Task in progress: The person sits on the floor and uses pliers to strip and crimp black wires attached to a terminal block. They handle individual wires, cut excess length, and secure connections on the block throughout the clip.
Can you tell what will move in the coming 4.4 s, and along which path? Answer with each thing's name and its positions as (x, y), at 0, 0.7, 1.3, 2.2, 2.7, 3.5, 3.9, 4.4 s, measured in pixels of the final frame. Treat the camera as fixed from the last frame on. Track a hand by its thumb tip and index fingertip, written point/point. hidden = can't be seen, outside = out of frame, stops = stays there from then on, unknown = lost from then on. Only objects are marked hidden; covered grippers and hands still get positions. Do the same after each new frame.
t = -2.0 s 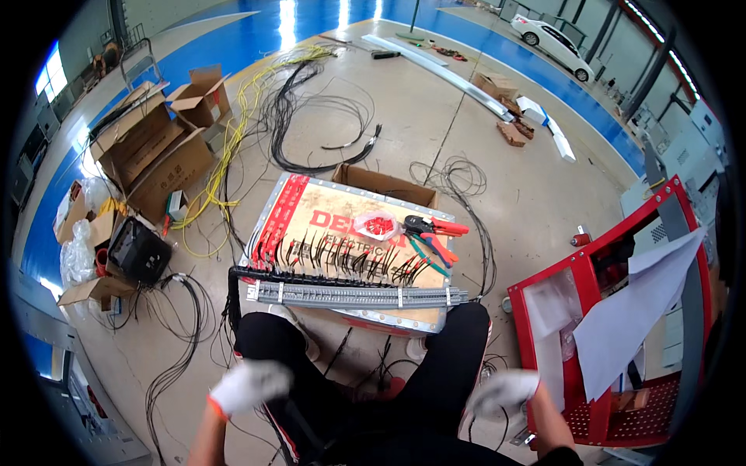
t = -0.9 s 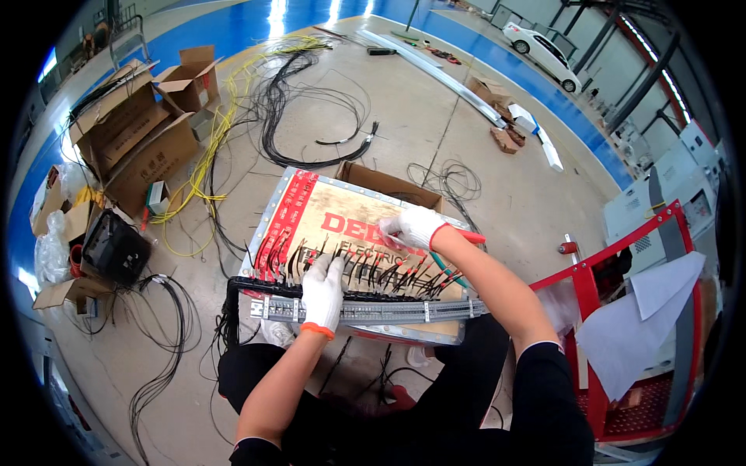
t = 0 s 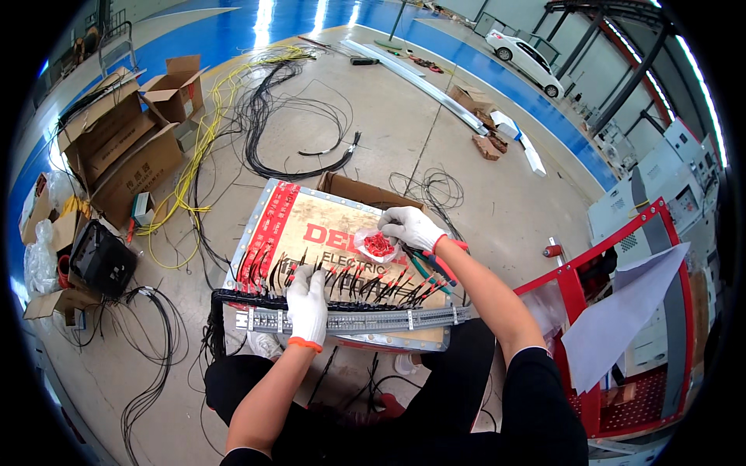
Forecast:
handful of small red wire ferrules: (384, 228) (419, 217) (362, 237) (347, 248) (340, 253) (358, 233) (346, 241) (338, 246)
left hand: (320, 271)/(318, 270) (335, 273)/(334, 269) stops
right hand: (386, 229)/(382, 230) (428, 206)/(420, 208) (365, 223)/(359, 224) (348, 248)/(351, 253) (345, 255)/(347, 253) (369, 226)/(359, 224) (357, 232)/(348, 236) (346, 244)/(344, 245)

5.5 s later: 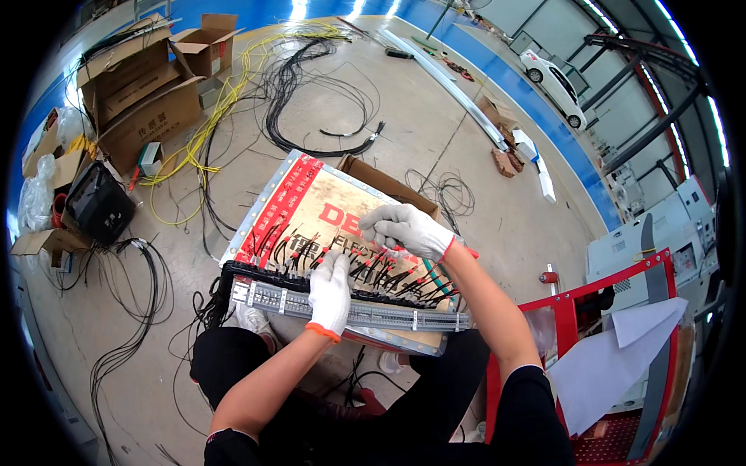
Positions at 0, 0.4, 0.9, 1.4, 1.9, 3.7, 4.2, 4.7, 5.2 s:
handful of small red wire ferrules: (362, 228) (357, 231) (343, 245) (347, 247) (362, 216) (344, 228) (346, 235) (353, 224) (362, 221)
left hand: (344, 256)/(347, 254) (343, 257)/(352, 257) (346, 255)/(353, 256) (348, 255)/(354, 257) (354, 269)/(348, 258) (361, 301)/(330, 262) stops
right hand: (377, 225)/(365, 227) (366, 225)/(358, 230) (357, 238)/(348, 241) (354, 245)/(353, 237) (376, 218)/(363, 219) (349, 224)/(351, 222) (347, 237)/(352, 233) (356, 224)/(356, 229) (374, 218)/(367, 211)

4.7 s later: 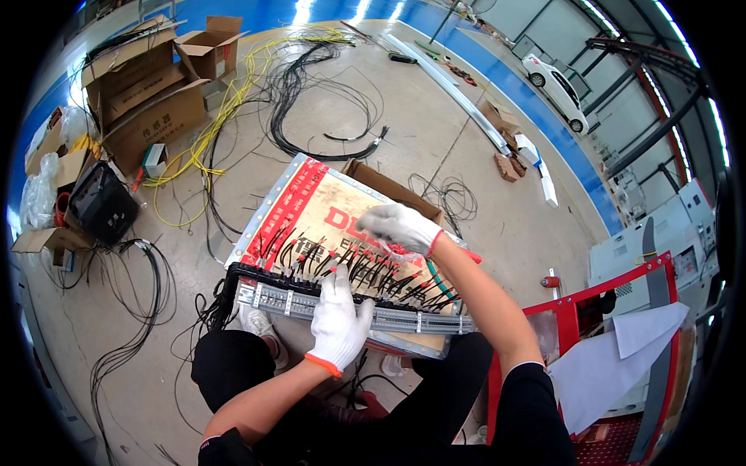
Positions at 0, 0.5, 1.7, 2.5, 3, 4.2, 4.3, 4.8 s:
handful of small red wire ferrules: (360, 227) (370, 224) (354, 241) (347, 249) hidden hidden hidden hidden
handful of small red wire ferrules: hidden hidden hidden hidden hidden (392, 239) (395, 238) (415, 216)
left hand: (367, 304)/(340, 266) (370, 306)/(340, 266) (369, 307)/(339, 266) (369, 305)/(341, 267) (373, 310)/(343, 267) (293, 273)/(282, 244) (301, 273)/(287, 242) (306, 265)/(304, 249)
right hand: (364, 227)/(364, 232) (382, 222)/(375, 214) (358, 241)/(361, 237) (355, 246)/(357, 242) (393, 230)/(393, 231) (397, 244)/(389, 241) (401, 240)/(393, 237) (420, 209)/(411, 207)

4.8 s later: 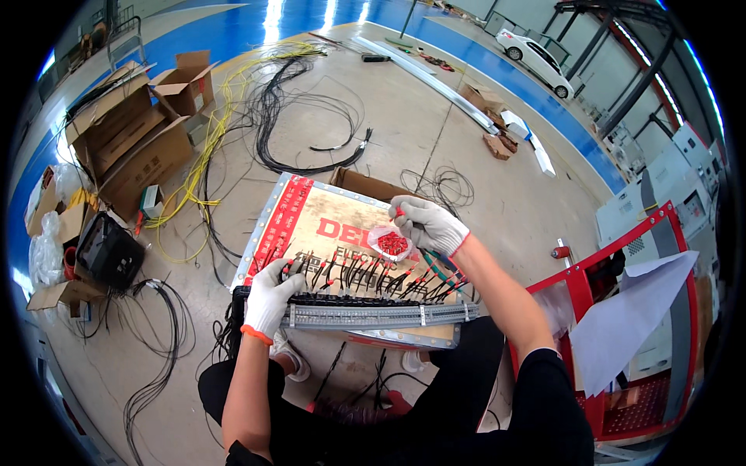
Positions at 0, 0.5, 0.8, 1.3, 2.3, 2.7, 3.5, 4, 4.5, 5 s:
handful of small red wire ferrules: (399, 213) (383, 232) (369, 235) (338, 224) (313, 237) (310, 245) (308, 240) (320, 228) (308, 226) (302, 242)
right hand: (402, 206)/(393, 204) (392, 205)/(402, 221) (383, 213)/(389, 223) (333, 214)/(330, 222) (312, 237)/(316, 239) (313, 240)/(318, 242) (318, 239)/(314, 243) (333, 223)/(322, 230) (315, 220)/(309, 230) (307, 240)/(303, 243)

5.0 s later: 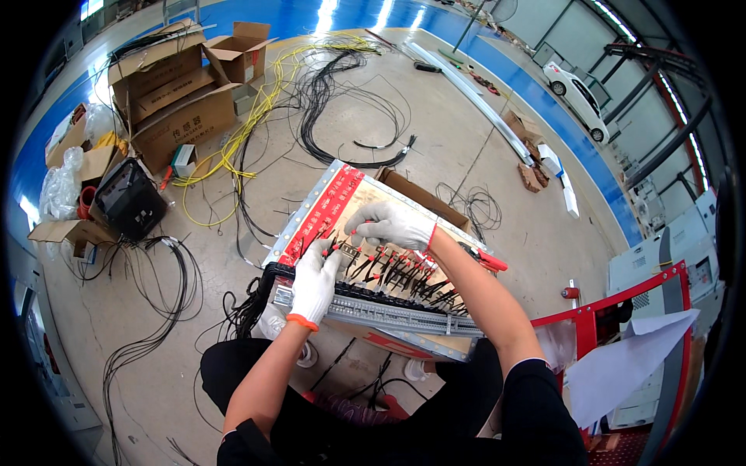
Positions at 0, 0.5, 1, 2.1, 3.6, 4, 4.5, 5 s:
right hand: (358, 231)/(350, 233) (358, 229)/(357, 234) (349, 236)/(354, 240) (351, 229)/(352, 228) (369, 217)/(358, 223) (357, 219)/(348, 229) (354, 216)/(349, 226) (345, 225)/(346, 230)

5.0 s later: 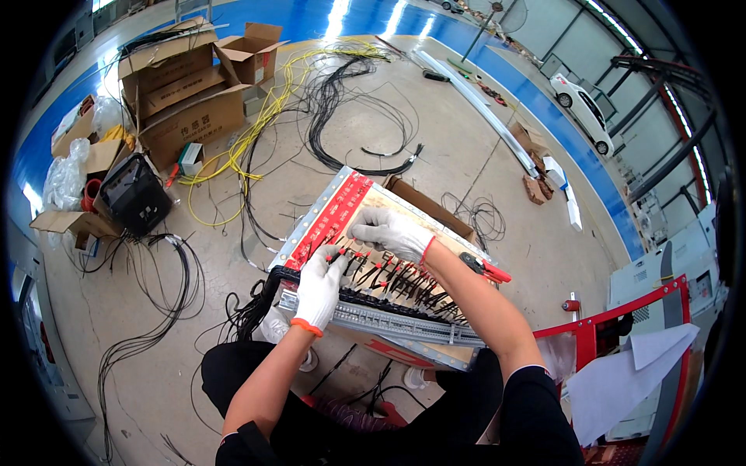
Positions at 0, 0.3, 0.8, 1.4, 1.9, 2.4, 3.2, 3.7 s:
handful of small red wire ferrules: (350, 235) (351, 235) (350, 241) (369, 222) (382, 233) (357, 231) (356, 242) (366, 223)
right hand: (353, 232)/(354, 237) (352, 235)/(354, 240) (354, 240)/(356, 242) (377, 222)/(364, 220) (372, 218)/(366, 228) (361, 226)/(353, 230) (362, 241)/(364, 241) (382, 215)/(368, 225)

